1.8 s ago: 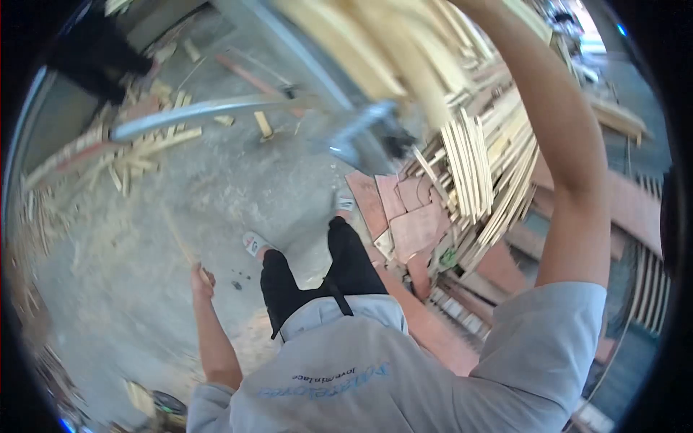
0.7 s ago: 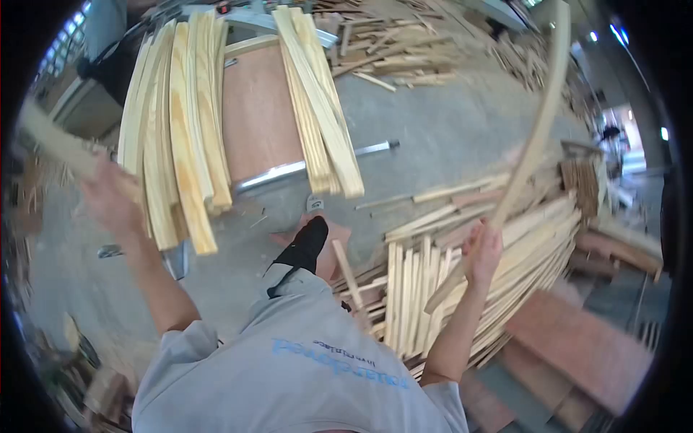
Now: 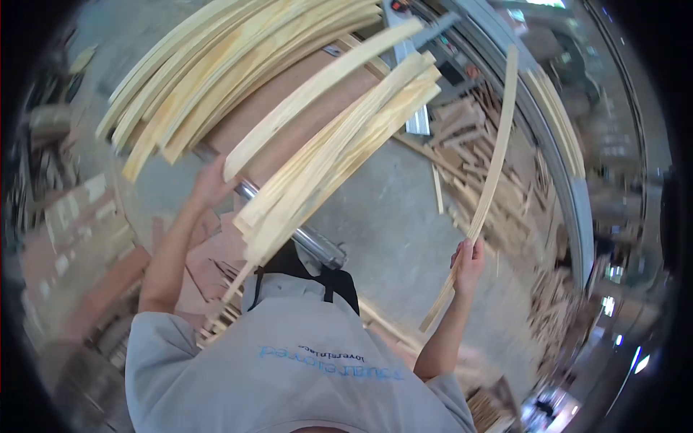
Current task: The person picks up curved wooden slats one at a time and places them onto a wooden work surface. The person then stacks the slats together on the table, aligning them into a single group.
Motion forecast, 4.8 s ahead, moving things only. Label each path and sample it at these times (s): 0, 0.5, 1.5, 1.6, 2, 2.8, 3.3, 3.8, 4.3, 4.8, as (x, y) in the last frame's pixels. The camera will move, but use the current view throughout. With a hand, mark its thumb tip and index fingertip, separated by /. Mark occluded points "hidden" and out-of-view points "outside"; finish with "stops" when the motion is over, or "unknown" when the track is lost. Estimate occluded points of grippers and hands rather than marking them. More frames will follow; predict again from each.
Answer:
curved wooden template slat: (497, 168) (329, 121) (319, 93) (317, 93) (309, 94) (325, 135) (283, 104) outside outside outside
curved pine slat: (314, 87) (290, 114) hidden hidden hidden (333, 128) (320, 127) (326, 116) hidden hidden
curved pine slat: hidden hidden hidden hidden hidden hidden hidden (222, 44) (225, 54) (310, 95)
left hand: (238, 176)/(233, 159) (180, 210)/(167, 199) (206, 213)/(191, 203) (206, 215)/(190, 204) (219, 181)/(200, 174) (344, 175)/(330, 150) (353, 133)/(331, 113) (254, 48)/(240, 40) (236, 57)/(224, 54) (314, 104)/(302, 92)
right hand: (466, 242)/(465, 238) (444, 127)/(436, 98) (400, 49)/(399, 39) (401, 50)/(400, 38) (345, 87)/(328, 67) (373, 105)/(354, 89) (376, 76)/(361, 57) (390, 33)/(384, 14) (397, 40)/(395, 21) (407, 33)/(404, 15)

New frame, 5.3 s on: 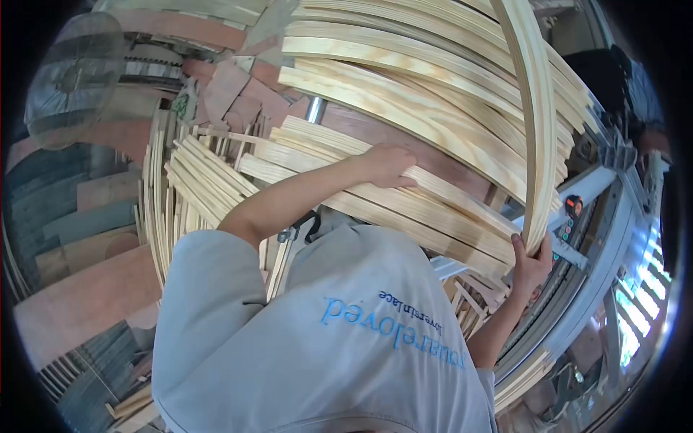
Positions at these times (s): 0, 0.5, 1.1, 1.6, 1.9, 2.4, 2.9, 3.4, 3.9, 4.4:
curved wooden template slat: (536, 114) (426, 126) (408, 153) (430, 165) (429, 165) (493, 134) (579, 141) (476, 87) (420, 139) (422, 174)
curved pine slat: (412, 173) (402, 153) hidden hidden hidden (423, 162) (387, 207) (369, 205) hidden hidden
curved pine slat: (422, 119) (422, 119) (422, 119) (422, 119) (422, 119) (422, 119) (422, 119) (416, 126) (395, 159) hidden
left hand: (411, 186)/(410, 166) (399, 173)/(401, 151) (282, 121)/(292, 100) (278, 118)/(282, 97) (287, 118)/(287, 95) (397, 164)/(405, 144) (369, 221)/(379, 195) (398, 135)/(402, 112) (352, 153)/(353, 132) (273, 112)/(271, 100)
right hand: (515, 238)/(538, 225) (494, 224)/(512, 198) (498, 214)/(516, 198) (527, 225)/(542, 222) (461, 202)/(475, 175) (508, 209)/(528, 193) (543, 227)/(563, 219) (517, 219)/(537, 204) (478, 206)/(494, 185) (514, 216)/(526, 212)

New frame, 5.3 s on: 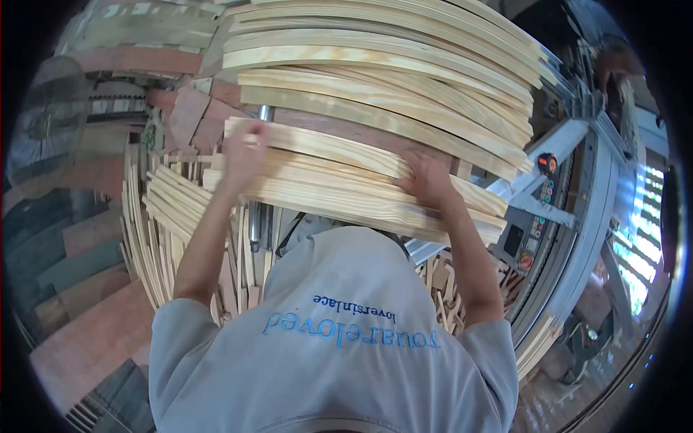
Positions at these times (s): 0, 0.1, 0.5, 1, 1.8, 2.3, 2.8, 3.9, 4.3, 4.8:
curved wooden template slat: (363, 155) (362, 151) (400, 32) outside (437, 52) (428, 97) (360, 134) (380, 138) (402, 104) outside
curved pine slat: hidden hidden (345, 150) (159, 183) hidden hidden hidden hidden hidden hidden
greyish curved wooden slat: (384, 119) (384, 119) (384, 119) (384, 119) (386, 113) (384, 126) hidden hidden (393, 134) (221, 163)
left hand: (268, 136)/(264, 128) (314, 166)/(314, 154) (335, 158)/(338, 134) (189, 241)/(178, 238) (357, 116)/(355, 100) (366, 136)/(367, 132) (222, 109)/(221, 108) (348, 164)/(347, 153) (384, 144)/(392, 127) (184, 213)/(169, 200)
right hand: (399, 180)/(404, 153) (404, 177)/(407, 152) (468, 156)/(481, 132) (379, 121)/(388, 105) (476, 204)/(493, 180) (480, 200)/(493, 179) (415, 166)/(416, 144) (424, 167)/(428, 143) (487, 162)/(496, 136) (445, 100)/(458, 74)

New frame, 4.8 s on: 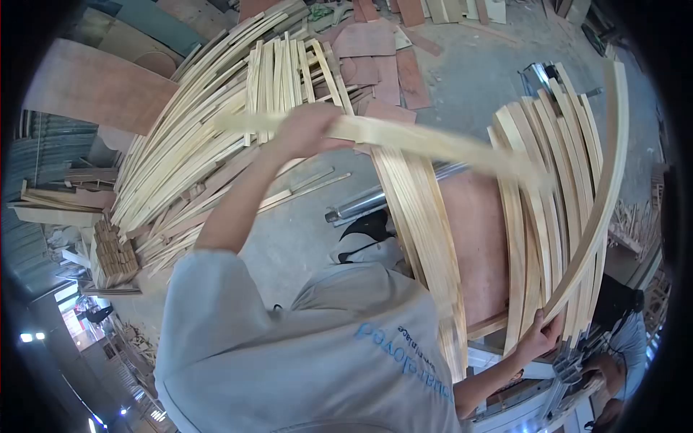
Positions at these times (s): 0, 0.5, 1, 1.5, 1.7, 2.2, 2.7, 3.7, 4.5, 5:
curved wooden template slat: (601, 211) (598, 243) (568, 286) (551, 297) (510, 261) (490, 268) (484, 274) (592, 250) (568, 266) (508, 256)
curved pine slat: hidden hidden (544, 235) (497, 267) (491, 258) hidden hidden (446, 188) hidden hidden
curved pine slat: hidden hidden hidden hidden hidden (500, 232) (500, 232) (500, 232) (505, 233) (465, 244)
left hand: (347, 145)/(346, 116) (384, 81)/(379, 65) (532, 221)/(540, 218) (481, 247)/(498, 250) (472, 217)/(491, 212) (458, 138)/(459, 125) (452, 133)/(453, 119) (420, 183)/(432, 160) (509, 234)/(528, 228) (479, 234)/(498, 228)
right hand: (541, 312)/(558, 308) (530, 327)/(547, 323) (495, 369)/(511, 371) (490, 370)/(506, 373) (490, 341)/(506, 338) (497, 350)/(505, 359) (488, 360)/(488, 364) (522, 330)/(539, 328) (505, 349)/(519, 351) (487, 336)/(504, 335)

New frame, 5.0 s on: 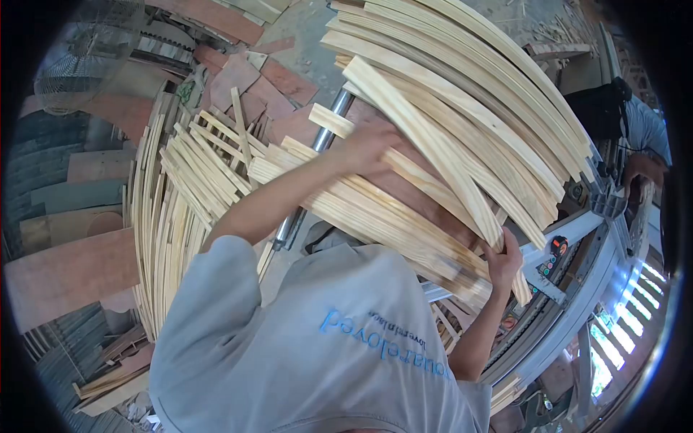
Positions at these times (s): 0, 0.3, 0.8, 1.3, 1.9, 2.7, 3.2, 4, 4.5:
curved wooden template slat: (442, 157) (421, 174) (442, 193) (443, 175) (528, 76) (518, 143) (449, 163) (442, 187) (434, 176)
curved pine slat: (417, 175) (418, 177) (420, 180) (421, 183) (269, 106) hidden hidden hidden hidden
curved pine slat: hidden hidden (453, 148) (453, 148) (453, 148) (450, 147) (412, 162) hidden hidden
left hand: (389, 164)/(400, 144) (302, 108)/(304, 101) (313, 108)/(308, 103) (407, 204)/(421, 189) (216, 194)/(205, 185) (426, 142)/(434, 135) (321, 95)/(319, 94) (317, 103)/(318, 98) (378, 160)/(378, 151)
right hand: (484, 243)/(501, 229) (461, 224)/(473, 202) (520, 264)/(526, 263) (472, 221)/(487, 203) (516, 213)/(530, 199) (509, 272)/(528, 264) (489, 244)/(506, 229) (526, 257)/(531, 262) (468, 220)/(487, 198)

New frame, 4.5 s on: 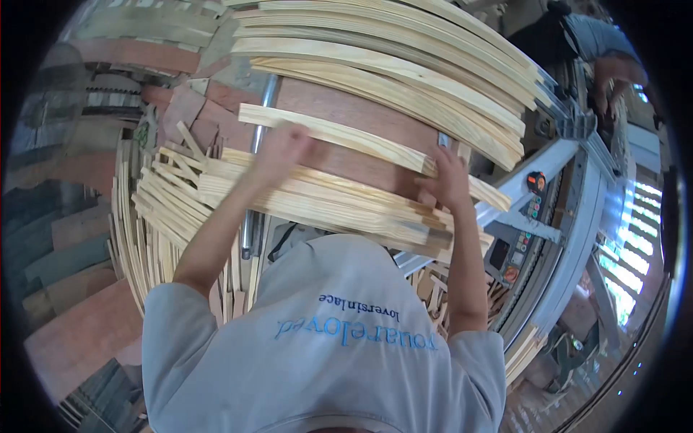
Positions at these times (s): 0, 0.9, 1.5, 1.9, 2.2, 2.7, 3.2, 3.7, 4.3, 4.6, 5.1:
curved wooden template slat: (374, 144) (419, 13) (457, 50) (488, 85) (504, 116) (386, 131) (366, 155) (384, 158) (380, 158) (390, 163) (394, 176)
curved pine slat: (390, 65) (390, 65) (380, 63) (382, 69) (376, 72) (362, 151) hidden hidden hidden hidden hidden
left hand: (306, 143)/(304, 135) (161, 243)/(148, 243) (337, 64)/(336, 51) (331, 66)/(337, 45) (335, 74)/(334, 59) (292, 115)/(290, 106) (243, 114)/(246, 110) (253, 112)/(252, 103) (250, 111)/(249, 104) (247, 109)/(245, 106) (250, 115)/(246, 111)
right hand: (422, 178)/(435, 150) (454, 143)/(465, 138) (487, 197)/(510, 181) (499, 213)/(521, 200) (504, 220)/(528, 207) (447, 196)/(460, 175) (463, 197)/(484, 189) (495, 214)/(507, 218) (448, 197)/(462, 179) (433, 194)/(440, 178) (422, 202)/(431, 182)

